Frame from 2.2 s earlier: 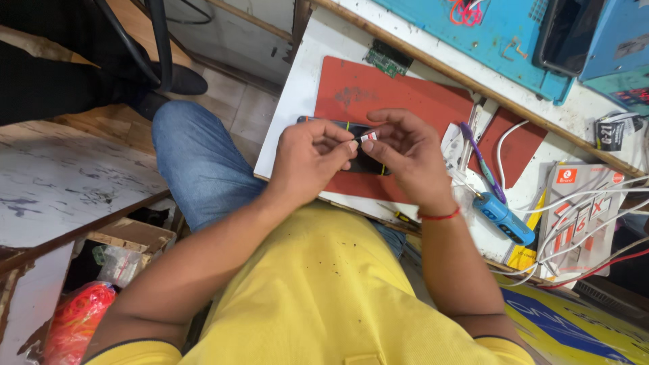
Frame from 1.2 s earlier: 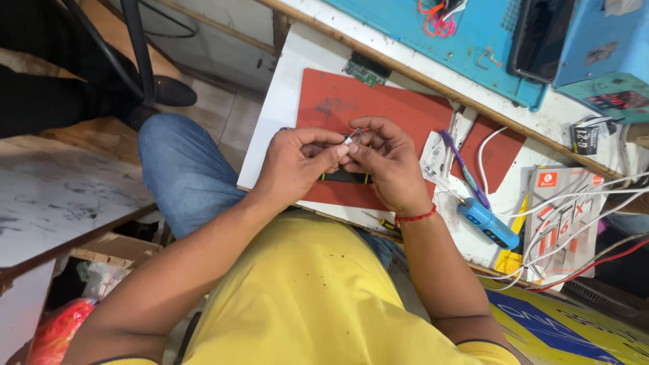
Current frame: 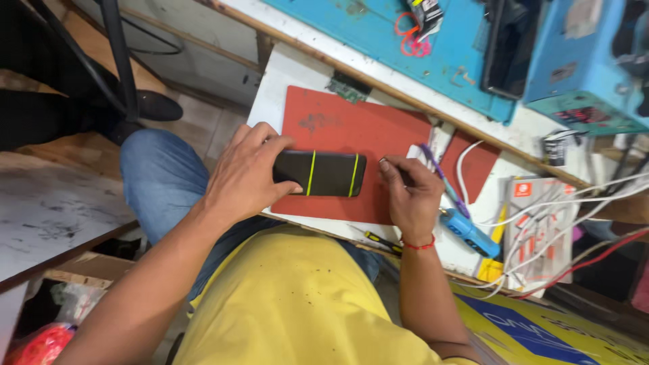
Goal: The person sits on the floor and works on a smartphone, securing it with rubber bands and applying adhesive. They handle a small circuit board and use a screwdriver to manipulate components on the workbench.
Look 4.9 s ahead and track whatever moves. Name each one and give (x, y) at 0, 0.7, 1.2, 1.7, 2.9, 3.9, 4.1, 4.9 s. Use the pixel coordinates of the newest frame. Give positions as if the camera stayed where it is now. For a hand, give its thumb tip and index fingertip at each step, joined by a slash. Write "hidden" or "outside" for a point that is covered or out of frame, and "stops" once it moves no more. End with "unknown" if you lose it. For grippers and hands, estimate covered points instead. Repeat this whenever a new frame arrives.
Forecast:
black smartphone with rubber bands: (312, 173) (351, 190) (284, 121) (303, 144) (315, 167) stops
SIM tray with SIM card: (383, 160) (405, 164) (341, 179) (370, 168) (355, 164) (345, 158) hidden hidden
left hand: (295, 191)/(291, 150) (332, 179)/(333, 178) (287, 115)/(294, 109) (314, 156)/(307, 135) (307, 172)/(302, 162) stops
right hand: (384, 166)/(385, 163) (409, 167)/(411, 160) (349, 187)/(352, 178) (376, 174)/(379, 167) (363, 167)/(360, 161) (348, 161)/(352, 152) (352, 161)/(347, 150) (356, 159)/(350, 154)

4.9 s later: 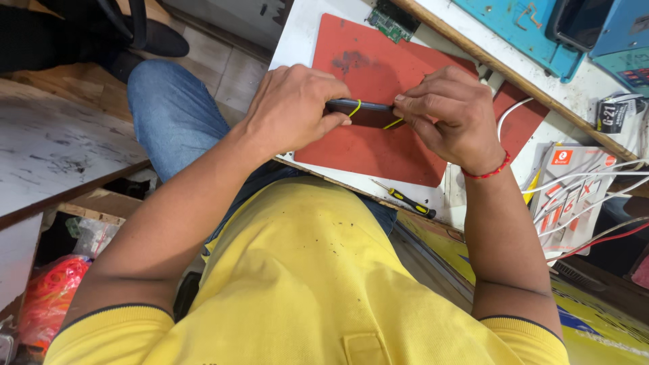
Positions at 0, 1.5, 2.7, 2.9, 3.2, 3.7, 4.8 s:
black smartphone with rubber bands: (361, 112) (385, 117) (362, 120) (353, 114) (352, 124) (335, 89) hidden
left hand: (345, 120)/(340, 105) (375, 145)/(379, 115) (325, 90)/(380, 95) (303, 78)/(371, 88) (307, 80)/(377, 95) (276, 46)/(362, 56) outside
right hand: (403, 109)/(399, 103) (415, 126)/(420, 103) (383, 137)/(387, 110) (373, 139)/(380, 107) (376, 118)/(365, 89) (377, 176)/(366, 166) (362, 189)/(359, 175)

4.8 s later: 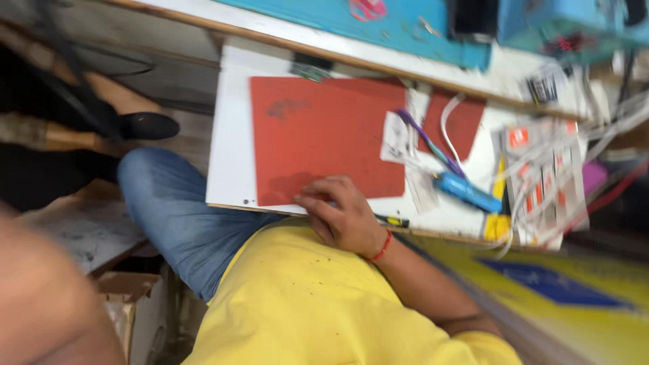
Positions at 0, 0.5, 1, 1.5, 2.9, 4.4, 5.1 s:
small green circuit board: (310, 69) (310, 69) (324, 84) (319, 140) (322, 136) (317, 139) (325, 140)
purple toothbrush: (430, 143) (418, 129) (396, 113) (338, 158) (320, 153) (334, 131) (335, 144)
left hand: outside (313, 94)/(292, 71) (328, 104)/(310, 74) (312, 166)/(306, 125) (310, 160)/(293, 129) (306, 158)/(289, 128) (310, 169)/(288, 136)
right hand: (317, 210)/(304, 198) (420, 137)/(426, 131) (402, 132)/(397, 118) (347, 173)/(329, 156) (349, 176)/(328, 148) (354, 170)/(333, 140) (354, 165)/(336, 143)

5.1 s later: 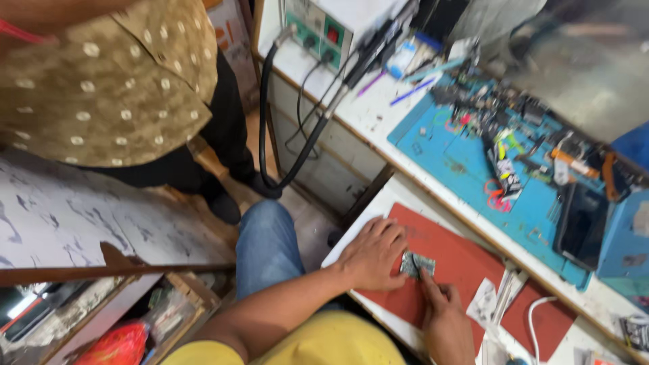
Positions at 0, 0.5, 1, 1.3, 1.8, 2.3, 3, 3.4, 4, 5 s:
purple toothbrush: (420, 274) (429, 281) (433, 259) (435, 259) (433, 262) (418, 265) (416, 269) (430, 258) (426, 264) (415, 264)
left hand: (403, 279)/(401, 247) (403, 275)/(403, 242) (407, 270)/(409, 240) (409, 269)/(412, 244) (410, 267)/(411, 243) (409, 266)/(411, 242) (407, 269)/(407, 239) (401, 269)/(399, 237) (399, 271)/(398, 240) (410, 265)/(410, 240)

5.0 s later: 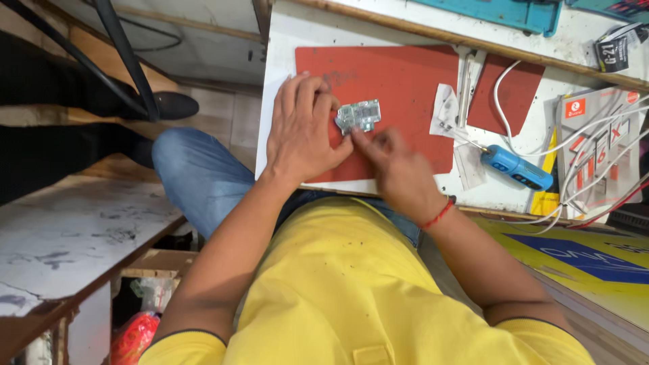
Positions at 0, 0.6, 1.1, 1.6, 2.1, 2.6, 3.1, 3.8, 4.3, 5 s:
small green circuit board: (358, 116) (353, 114) (354, 114) (354, 115) (354, 116) (353, 118) (347, 115) (342, 122) (352, 113) (353, 114)
purple toothbrush: (353, 129) (378, 100) (360, 118) (353, 119) (354, 121) (349, 130) (348, 127) (366, 115) (363, 119) (346, 124)
left hand: (346, 136)/(330, 108) (343, 134)/(328, 107) (341, 136)/(329, 107) (340, 137)/(328, 104) (340, 136)/(329, 106) (339, 135)/(328, 107) (338, 139)/(323, 105) (333, 142)/(321, 108) (338, 133)/(329, 102) (339, 132)/(331, 100)
right hand: (390, 155)/(366, 125) (393, 150)/(371, 115) (381, 152)/(359, 119) (383, 149)/(360, 115) (381, 152)/(358, 116) (383, 155)/(359, 121) (369, 162)/(349, 131) (378, 144)/(365, 116) (386, 146)/(368, 113) (380, 148)/(356, 114)

